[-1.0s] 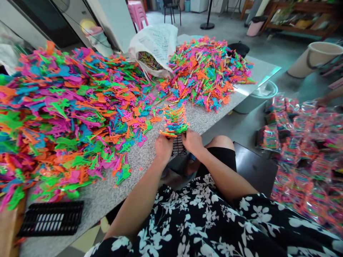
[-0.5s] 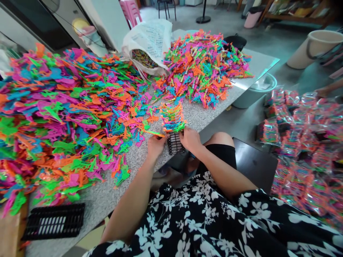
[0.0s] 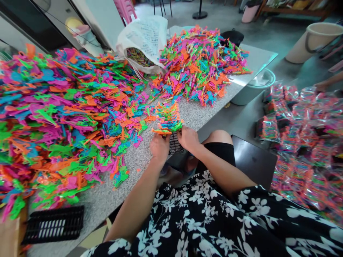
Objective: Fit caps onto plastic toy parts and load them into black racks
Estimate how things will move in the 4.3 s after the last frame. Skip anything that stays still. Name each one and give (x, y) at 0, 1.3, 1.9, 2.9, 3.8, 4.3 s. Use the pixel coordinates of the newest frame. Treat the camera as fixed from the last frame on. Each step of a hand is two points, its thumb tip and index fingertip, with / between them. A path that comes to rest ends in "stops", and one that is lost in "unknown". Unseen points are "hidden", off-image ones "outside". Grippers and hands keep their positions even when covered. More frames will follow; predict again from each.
black slotted rack filled with colorful toys: (171, 130) (171, 130) (170, 130) (170, 129) (162, 125) (165, 124)
left hand: (168, 134)/(164, 135) (165, 136)/(164, 138) (167, 135)/(164, 137) (170, 136)/(163, 131) (159, 124)/(155, 122) (163, 125)/(161, 127)
right hand: (178, 131)/(181, 131) (178, 131)/(181, 131) (177, 131)/(180, 131) (177, 131)/(179, 132) (200, 96)/(208, 92) (187, 109)/(189, 107)

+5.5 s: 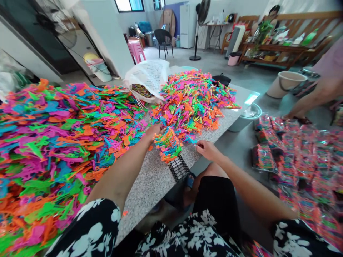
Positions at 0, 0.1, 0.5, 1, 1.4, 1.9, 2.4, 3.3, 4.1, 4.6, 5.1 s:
blue plastic toy gun: (191, 141) (193, 142) (192, 143) (193, 155) (186, 154) (177, 153) hidden hidden hidden hidden hidden
blue plastic toy gun: hidden hidden (141, 131) (142, 164) (157, 165) (163, 163) (164, 165) (172, 162) hidden hidden hidden
left hand: (165, 130)/(162, 131) (163, 130)/(160, 128) (145, 137)/(146, 139) (149, 172)/(148, 170) (163, 172)/(161, 170) (168, 168)/(167, 169) (169, 169)/(168, 169) (172, 167)/(169, 167) (170, 163)/(166, 162) (156, 156)/(156, 155) unknown
right hand: (195, 146)/(196, 150) (196, 146)/(197, 152) (195, 150)/(197, 149) (187, 158)/(184, 159) (185, 159)/(185, 157) (182, 157)/(184, 155) (182, 158)/(184, 155) (181, 157)/(184, 156) (188, 151)/(187, 149) (188, 147)/(191, 147) (198, 140)/(193, 134)

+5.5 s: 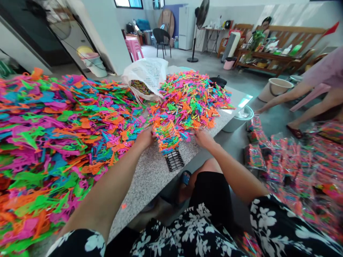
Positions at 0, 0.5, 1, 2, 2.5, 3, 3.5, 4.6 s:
blue and pink plastic toy gun: (187, 134) (184, 146) (184, 148) (182, 145) (181, 148) (173, 147) hidden hidden
pink and blue plastic toy gun: hidden hidden (154, 136) (153, 149) (153, 150) (146, 154) (154, 157) (165, 150)
left hand: (157, 137)/(155, 134) (157, 140)/(156, 139) (152, 143)/(153, 144) (161, 159)/(160, 159) (159, 161)/(159, 158) (153, 165)/(150, 161) (159, 167)/(157, 167) (164, 154)/(162, 155)
right hand: (196, 137)/(194, 137) (178, 153)/(180, 158) (178, 154)/(179, 157) (177, 150)/(179, 156) (175, 151)/(176, 151) stops

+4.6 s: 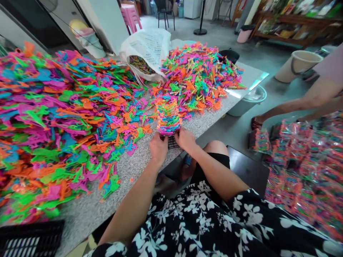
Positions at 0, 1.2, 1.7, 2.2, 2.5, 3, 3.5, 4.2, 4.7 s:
black slotted rack filled with colorful toys: (170, 127) (163, 131) (167, 132) (163, 130) (163, 130) (163, 130) (165, 134) (164, 131) (174, 128)
green and orange plastic toy gun: hidden hidden (190, 103) (187, 105) (177, 126) (194, 140) (181, 136) (174, 137) hidden
left hand: (166, 136)/(164, 136) (159, 142)/(154, 141) (163, 143)/(160, 144) (145, 122)/(149, 126) (181, 145)/(181, 152) (174, 155)/(170, 152) (165, 147)/(163, 146) (162, 146)/(164, 144) (170, 105)/(172, 103)
right hand: (176, 133)/(179, 132) (181, 114)/(187, 109) (185, 113)/(187, 112) (196, 107)/(190, 102) (187, 121)/(181, 113) (178, 144)/(178, 146) (176, 141)/(178, 141) (176, 139)/(179, 137) (186, 142)/(186, 139)

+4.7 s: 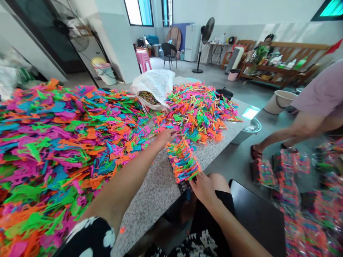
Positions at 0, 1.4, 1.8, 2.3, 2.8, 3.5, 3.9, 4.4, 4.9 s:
black slotted rack filled with colorful toys: (182, 166) (168, 171) (169, 171) (170, 171) (169, 170) (175, 165) (174, 162) (177, 163) (174, 168)
pink plastic toy gun: hidden (144, 188) (152, 172) (163, 171) (166, 173) hidden hidden hidden hidden
green and blue plastic toy gun: hidden hidden hidden hidden hidden hidden hidden (198, 139) (189, 174)
left hand: (176, 135)/(177, 133) (140, 197)/(140, 195) (157, 175)/(158, 175) (161, 176)/(160, 174) (163, 177)/(161, 175) (163, 178)/(162, 177) (156, 156)/(154, 156) (161, 170)/(162, 168) (164, 181)/(163, 179)
right hand: (192, 177)/(191, 173) (174, 175)/(180, 172) (175, 175)/(180, 173) (175, 174)/(180, 172) (177, 173)/(180, 172) (185, 166)/(184, 166) (193, 148)/(193, 147) (200, 149)/(200, 148) (180, 176)/(180, 175)

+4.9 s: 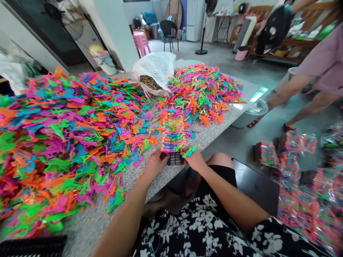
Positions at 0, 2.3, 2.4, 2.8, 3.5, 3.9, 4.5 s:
black slotted rack filled with colorful toys: (174, 141) (173, 153) (170, 151) (177, 147) (175, 146) (173, 139) (172, 141)
pink and orange plastic toy gun: hidden hidden hidden hidden (161, 116) (127, 162) (154, 164)
left hand: (167, 157)/(166, 156) (96, 232)/(103, 216) (116, 188)/(122, 178) (165, 126)/(166, 126) (163, 119)/(159, 119) (126, 162)/(124, 161) (151, 164)/(149, 161)
right hand: (182, 153)/(181, 153) (180, 165)/(185, 167) (179, 162)/(184, 162) (187, 160)/(189, 160) (186, 157)/(186, 156) (181, 154)/(181, 153) (170, 171)/(170, 177)

